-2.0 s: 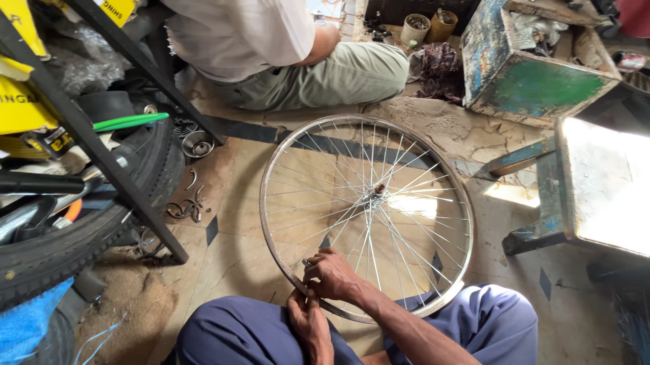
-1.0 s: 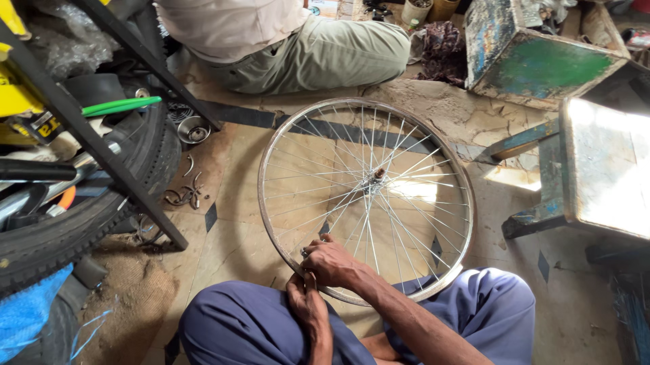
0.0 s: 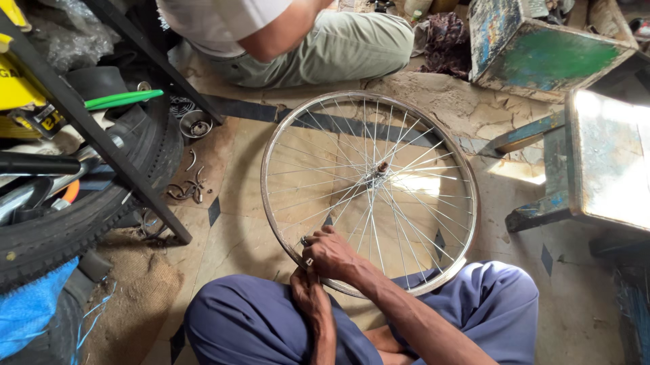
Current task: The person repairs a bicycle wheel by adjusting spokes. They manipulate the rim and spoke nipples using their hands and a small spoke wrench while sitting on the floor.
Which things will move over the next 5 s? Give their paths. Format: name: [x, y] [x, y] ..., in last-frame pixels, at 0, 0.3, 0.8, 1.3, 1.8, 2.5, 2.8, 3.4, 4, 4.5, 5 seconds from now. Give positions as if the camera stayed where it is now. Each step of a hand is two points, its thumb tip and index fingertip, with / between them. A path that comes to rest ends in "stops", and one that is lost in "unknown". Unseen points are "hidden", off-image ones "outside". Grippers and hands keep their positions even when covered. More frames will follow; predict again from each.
metal spoked bicycle wheel: [370, 193] [368, 193] [368, 192] [361, 190] [354, 185] [362, 194] [368, 195] [369, 198] [364, 197] [362, 195] [349, 191]
small metal spoke wrench: [306, 241] [306, 243] [303, 244] [301, 245] [297, 245] [311, 245] [308, 256] [298, 247] [296, 243] [296, 240] [302, 231]
left hand: [310, 267]/[309, 267] [309, 268]/[306, 266] [308, 268]/[307, 269] [303, 267]/[304, 268] [295, 271]/[293, 267] [299, 270]/[299, 268] [289, 263]/[296, 267] [297, 266]/[298, 266] [295, 266]/[299, 267] [295, 261]/[296, 262] [287, 266]/[288, 262]
right hand: [312, 264]/[308, 264] [314, 266]/[314, 264] [312, 269]/[313, 265] [307, 267]/[301, 263] [306, 268]/[293, 260] [313, 268]/[311, 261] [317, 273]/[309, 274] [303, 268]/[304, 266] [301, 262]/[304, 261] [298, 262]/[300, 259] [299, 254]/[294, 247]

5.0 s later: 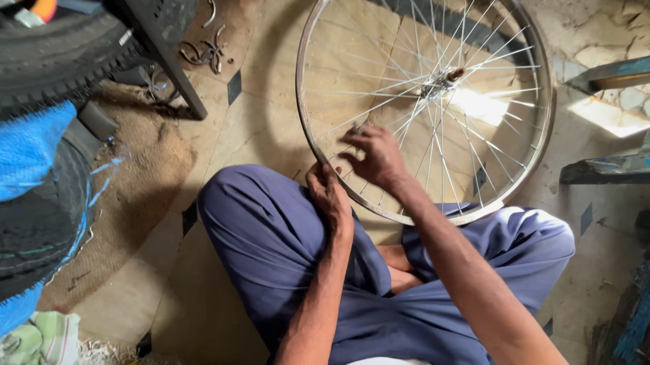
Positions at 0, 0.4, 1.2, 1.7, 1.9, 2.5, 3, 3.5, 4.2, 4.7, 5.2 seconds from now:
metal spoked bicycle wheel: [425, 97] [431, 98] [439, 106] [432, 109] [432, 106] [423, 92] [435, 108] [428, 118] [432, 116] [429, 121] [435, 120]
small metal spoke wrench: [354, 132] [355, 134] [340, 136] [344, 141] [340, 139] [343, 146] [357, 147] [509, 190] [489, 191] stops
left hand: [326, 166]/[327, 162] [330, 167]/[331, 165] [334, 162]/[333, 157] [330, 163]/[330, 158] [328, 165]/[330, 162] [337, 173]/[330, 166] [331, 175]/[332, 173] [324, 182]/[316, 172] [298, 166]/[296, 164] [308, 168]/[302, 157] [313, 168]/[309, 157]
right hand: [344, 157]/[341, 148] [360, 155]/[345, 152] [342, 161]/[340, 158] [342, 167]/[334, 159] [340, 167]/[335, 160] [346, 167]/[336, 161] [349, 173]/[347, 161] [477, 192]/[487, 180] [465, 198]/[468, 186] [457, 202]/[461, 191] [459, 201]/[466, 190]

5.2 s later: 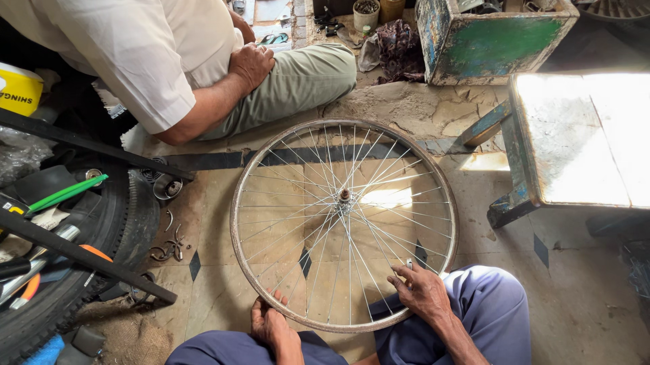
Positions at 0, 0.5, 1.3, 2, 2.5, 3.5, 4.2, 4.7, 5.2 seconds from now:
metal spoked bicycle wheel: [345, 223] [345, 224] [344, 221] [344, 220] [345, 222] [342, 210] [344, 211] [344, 208] [348, 220]

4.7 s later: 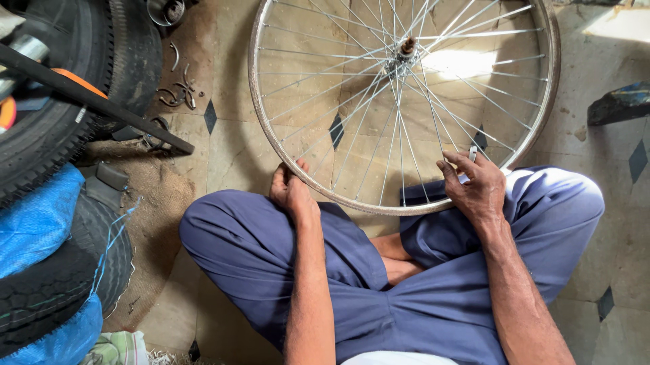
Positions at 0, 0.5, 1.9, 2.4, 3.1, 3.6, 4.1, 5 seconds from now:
metal spoked bicycle wheel: [404, 73] [405, 92] [405, 83] [406, 76] [408, 74] [407, 71] [407, 73] [418, 59]
small metal spoke wrench: [472, 154] [477, 162] [479, 160] [478, 156] [479, 153] [480, 151] [481, 150] [324, 143]
left hand: [293, 164]/[291, 159] [303, 164]/[297, 160] [300, 165]/[294, 162] [296, 162]/[293, 158] [301, 167]/[298, 160] [301, 166]/[297, 162] [304, 175]/[300, 159] [326, 165]/[326, 162]
right hand: [441, 164]/[447, 153] [447, 175]/[452, 163] [445, 172]/[453, 159] [445, 169]/[452, 155] [445, 165]/[453, 152] [446, 164]/[453, 151] [447, 162]/[455, 150] [336, 168]/[343, 168]

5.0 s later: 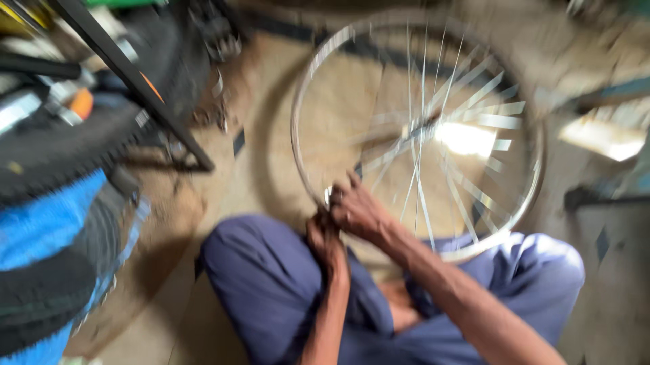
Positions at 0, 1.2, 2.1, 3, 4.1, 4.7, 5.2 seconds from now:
metal spoked bicycle wheel: [417, 138] [405, 139] [405, 134] [395, 138] stops
right hand: [338, 219]/[343, 219] [339, 217]/[332, 211] [332, 206]/[325, 199] [330, 211]/[324, 208] [338, 206]/[325, 202] [335, 210]/[325, 209] [334, 209]/[324, 207]

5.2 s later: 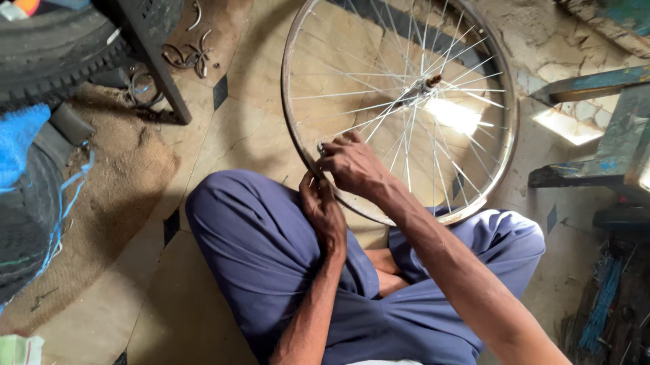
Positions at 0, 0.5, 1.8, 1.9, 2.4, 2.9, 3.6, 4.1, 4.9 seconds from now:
metal spoked bicycle wheel: [400, 104] [408, 107] [404, 99] [403, 98] [406, 93] [406, 95] [404, 98] [410, 90] [420, 114]
small metal spoke wrench: [322, 148] [325, 150] [329, 144] [325, 144] [322, 141] [321, 143] [322, 141] [357, 146] [335, 158]
left hand: [323, 184]/[315, 172] [325, 182]/[320, 173] [323, 180]/[315, 171] [327, 182]/[320, 172] [326, 176]/[320, 166] [328, 176]/[319, 164] [325, 178]/[317, 167] [333, 190]/[328, 178] [324, 181]/[312, 167]
right hand: [331, 173]/[320, 170] [331, 176]/[326, 170] [337, 162]/[323, 160] [337, 161]/[321, 157] [332, 167]/[323, 166] [328, 167]/[322, 163] [325, 169]/[317, 165] [361, 163]/[346, 158] [339, 184]/[342, 182]

